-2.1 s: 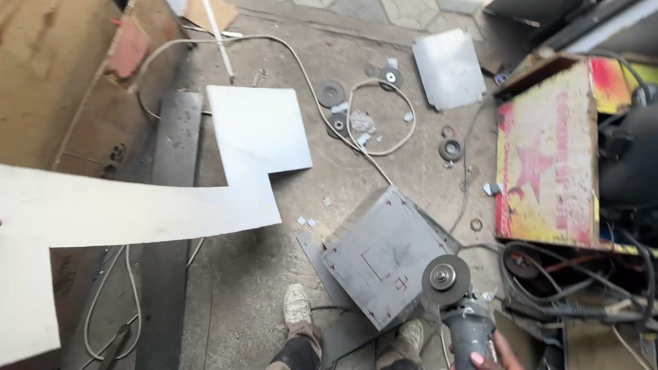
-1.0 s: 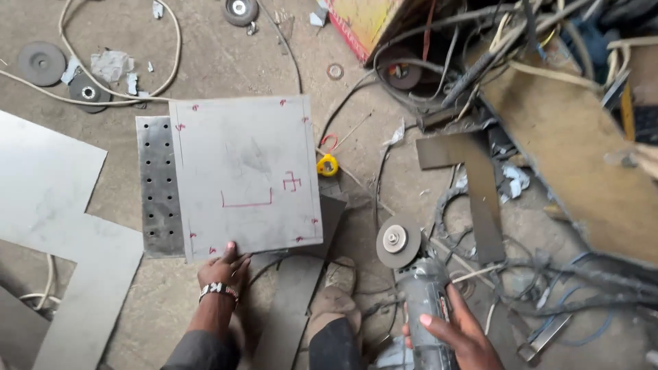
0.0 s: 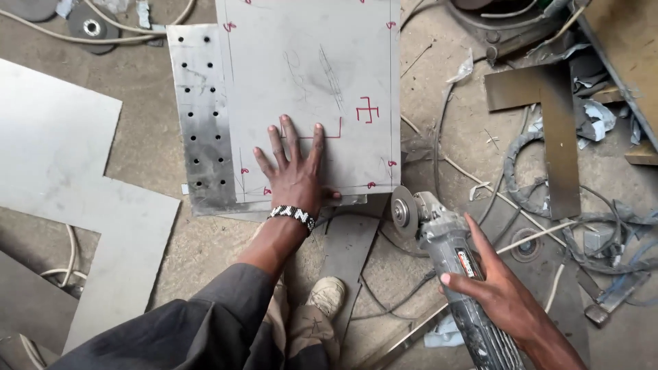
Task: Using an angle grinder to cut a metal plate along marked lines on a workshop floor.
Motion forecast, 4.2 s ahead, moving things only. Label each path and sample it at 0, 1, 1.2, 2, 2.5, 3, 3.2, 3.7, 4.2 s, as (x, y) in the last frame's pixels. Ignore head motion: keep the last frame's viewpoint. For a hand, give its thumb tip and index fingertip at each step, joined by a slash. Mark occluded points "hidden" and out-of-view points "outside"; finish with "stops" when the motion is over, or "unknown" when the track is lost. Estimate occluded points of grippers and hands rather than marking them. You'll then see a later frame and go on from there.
grey angle grinder: (458, 262) (449, 266) (448, 262) (442, 258) (442, 253) (435, 260) (433, 261) (469, 289) (516, 339)
square metal plate with red markings: (311, 90) (301, 106) (298, 104) (284, 103) (282, 103) (283, 103) (285, 105) (309, 104) (330, 105)
left hand: (337, 198)/(318, 125) (335, 200)/(316, 128) (334, 199)/(316, 127) (333, 200)/(312, 127) (332, 199)/(311, 127) (332, 199)/(312, 126) (332, 198)/(311, 127) (328, 200)/(317, 127) (276, 179)/(299, 110)
right hand: (444, 274)/(468, 211) (436, 274)/(462, 213) (435, 270)/(462, 211) (427, 264)/(455, 206) (425, 260)/(458, 203) (420, 267)/(452, 211) (419, 268)/(450, 212) (460, 296)/(487, 237) (495, 341)/(514, 274)

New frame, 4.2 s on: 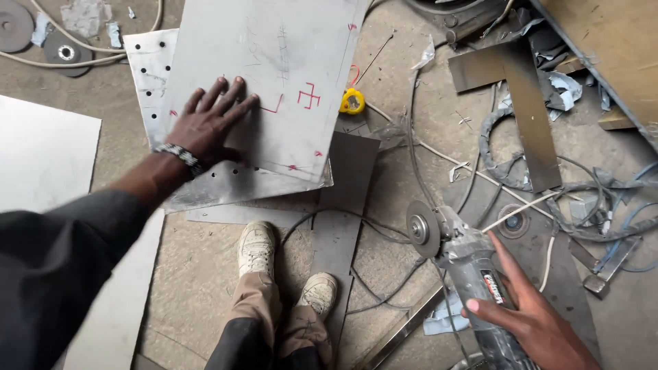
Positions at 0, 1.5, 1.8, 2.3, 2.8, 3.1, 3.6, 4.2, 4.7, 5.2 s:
grey angle grinder: (480, 286) (394, 206) (391, 205) (393, 206) (393, 207) (391, 207) (390, 207) (387, 208) (392, 210) (407, 234)
square metal plate with red markings: (262, 70) (308, 77) (306, 79) (309, 81) stops
left hand: (246, 166)/(258, 96) (283, 143)/(252, 92) (282, 143)/(252, 93) (284, 140)/(255, 93) (285, 141)/(254, 93) (285, 140)/(254, 94) (285, 140)/(254, 96) (286, 143)/(257, 99) stops
right hand: (457, 289)/(477, 227) (383, 224)/(387, 165) (383, 225)/(384, 166) (384, 223)/(384, 166) (384, 224)/(385, 167) (381, 226)/(385, 167) (379, 222)/(381, 168) (375, 223)/(379, 168) (381, 224)/(383, 168) (396, 250)/(407, 194)

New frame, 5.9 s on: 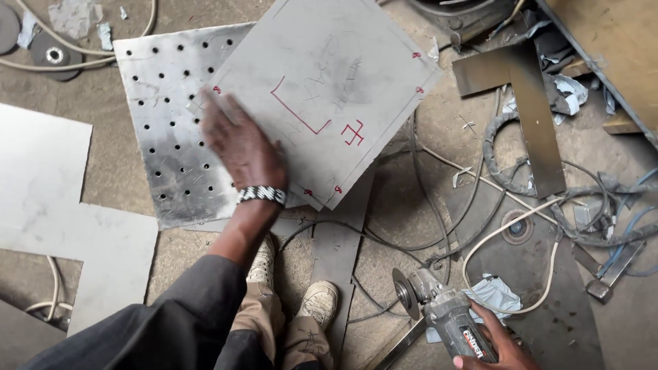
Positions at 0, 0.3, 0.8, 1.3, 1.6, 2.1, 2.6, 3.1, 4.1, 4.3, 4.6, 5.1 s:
grey angle grinder: (460, 337) (453, 350) (470, 353) (448, 314) (433, 300) (431, 295) (433, 293) (432, 288) (431, 283) (432, 272) (423, 286) (428, 283)
square metal plate with red markings: (319, 92) (307, 87) (303, 111) (274, 144) (273, 143) (274, 142) stops
left hand: (279, 141)/(227, 99) (368, 175)/(345, 114) (265, 216)/(320, 156) (229, 230)/(292, 194) (236, 229)/(291, 193) (234, 228)/(291, 194) (239, 228)/(291, 194) stops
right hand: (457, 355)/(466, 298) outside/(463, 319) (468, 368)/(481, 318) (440, 317)/(459, 259) (422, 311)/(445, 248) (421, 307)/(443, 245) (423, 304)/(445, 243) (421, 299)/(444, 240) (419, 288)/(445, 230) (421, 282)/(447, 225) (414, 280)/(440, 224) (415, 287)/(442, 232)

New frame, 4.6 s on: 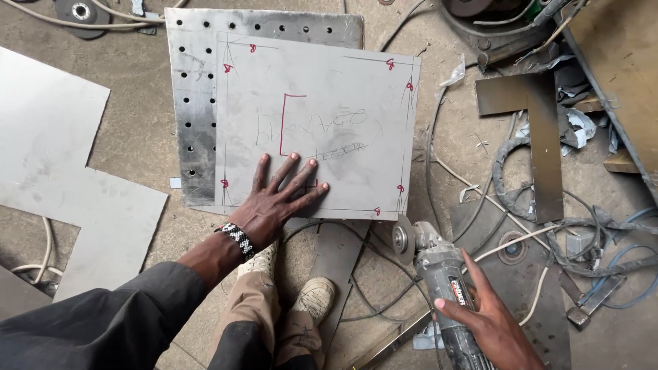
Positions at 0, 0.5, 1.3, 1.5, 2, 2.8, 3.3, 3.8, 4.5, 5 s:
grey angle grinder: (448, 290) (453, 288) (498, 311) (495, 329) (483, 299) (454, 254) (448, 254) stops
square metal plate with red markings: (316, 128) (317, 128) (330, 131) (335, 118) (358, 99) (352, 111) stops
left hand: (264, 214)/(329, 185) (267, 213)/(329, 185) (261, 203)/(329, 193) (267, 204)/(330, 171) (282, 142)/(301, 117) (302, 148)/(322, 114) (310, 157)/(319, 113) stops
right hand: (443, 283)/(469, 232) (443, 290)/(469, 241) (488, 317)/(508, 264) (489, 336)/(506, 280) (475, 312)/(490, 247) (444, 272)/(440, 209) (438, 271)/(433, 210) (440, 271)/(432, 211) (434, 268)/(430, 212) (435, 269)/(432, 210)

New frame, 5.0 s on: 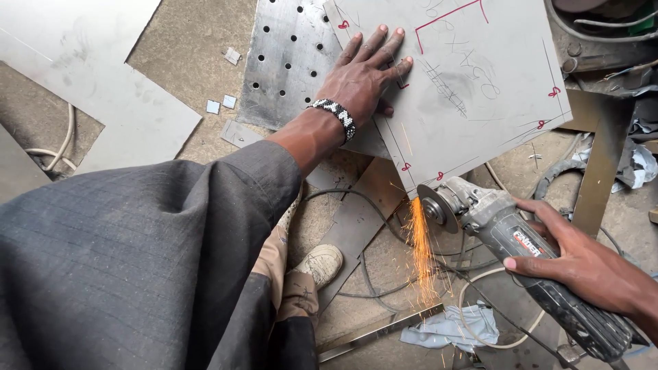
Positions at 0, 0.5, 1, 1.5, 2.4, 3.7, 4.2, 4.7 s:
grey angle grinder: (519, 246) (517, 249) (591, 316) (597, 360) (523, 302) (511, 298) hidden hidden
square metal plate with red markings: (446, 67) (448, 67) (457, 50) (436, 64) (424, 81) stops
left hand: (381, 110)/(411, 59) (385, 107)/(413, 58) (440, 173)/(456, 127) (425, 170)/(466, 148) (372, 175)/(425, 168) (370, 172)/(423, 167) (377, 172)/(425, 167) (384, 175)/(424, 167)
right hand: (507, 259)/(511, 199) (507, 261)/(509, 202) (562, 321)/(575, 260) (591, 358)/(603, 310) (520, 308)/(541, 260) (510, 304)/(537, 259) unknown

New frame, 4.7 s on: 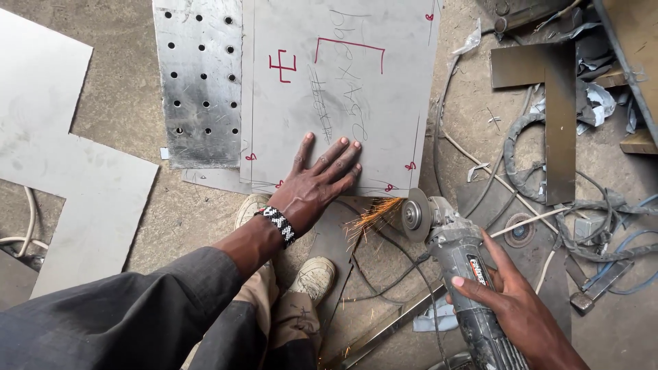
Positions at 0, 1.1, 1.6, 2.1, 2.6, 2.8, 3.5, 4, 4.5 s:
grey angle grinder: hidden (477, 297) (418, 300) (404, 296) (405, 295) (406, 292) (402, 286) (400, 286) (464, 318)
square metal plate with red markings: (337, 83) (381, 121) (393, 120) (388, 123) (391, 122) (391, 122) (390, 116) (392, 115) (356, 118)
left hand: (327, 184)/(362, 167) (310, 119)/(370, 109) (313, 116)/(369, 100) (319, 115)/(363, 100) (323, 116)/(365, 101) (324, 116)/(364, 100) (323, 115)/(364, 97) (326, 113)/(365, 96) (275, 98)/(332, 93)

